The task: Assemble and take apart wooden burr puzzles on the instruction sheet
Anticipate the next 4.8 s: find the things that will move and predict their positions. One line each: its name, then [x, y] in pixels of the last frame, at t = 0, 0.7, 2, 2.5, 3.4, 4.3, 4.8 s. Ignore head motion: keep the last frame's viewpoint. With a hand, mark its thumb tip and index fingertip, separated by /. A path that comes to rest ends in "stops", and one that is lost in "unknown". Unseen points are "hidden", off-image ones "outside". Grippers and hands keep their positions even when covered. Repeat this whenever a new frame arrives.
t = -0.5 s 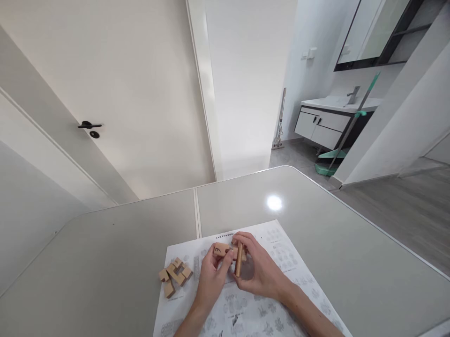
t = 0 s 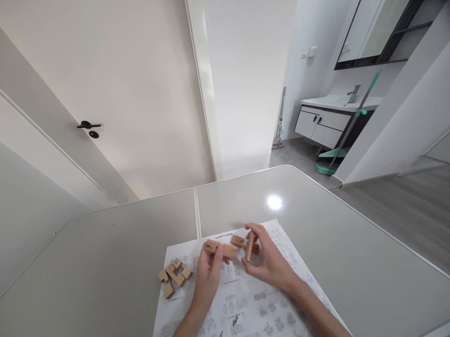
notched wooden puzzle piece: [221, 249] [229, 257] [238, 269] [237, 269] [230, 273] [186, 283] [178, 286]
notched wooden puzzle piece: [243, 243] [238, 259] [244, 260] [243, 261] [233, 263] [191, 269] [185, 275]
notched wooden puzzle piece: [250, 246] [250, 243] [251, 255] [249, 254] [240, 255] [199, 259] [194, 266]
left hand: [221, 244]/[222, 251] [230, 256]/[230, 249] [247, 276]/[241, 241] [249, 275]/[241, 241] [242, 268]/[242, 248] [202, 294]/[204, 255] [191, 285]/[195, 261]
right hand: [247, 261]/[244, 229] [244, 256]/[245, 229] [247, 237]/[241, 234] [250, 237]/[237, 232] [251, 234]/[238, 234] [252, 237]/[241, 243] [250, 239]/[242, 246]

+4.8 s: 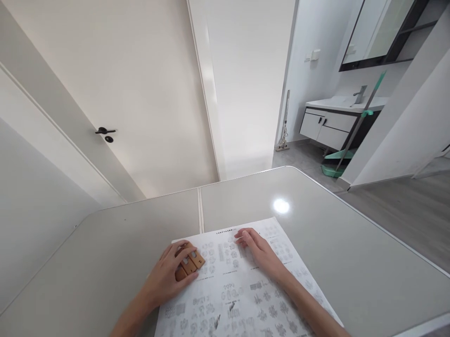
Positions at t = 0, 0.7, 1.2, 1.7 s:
left hand: [192, 272]/[197, 251] [181, 278]/[172, 249] [181, 277]/[172, 255] [178, 281]/[164, 260]

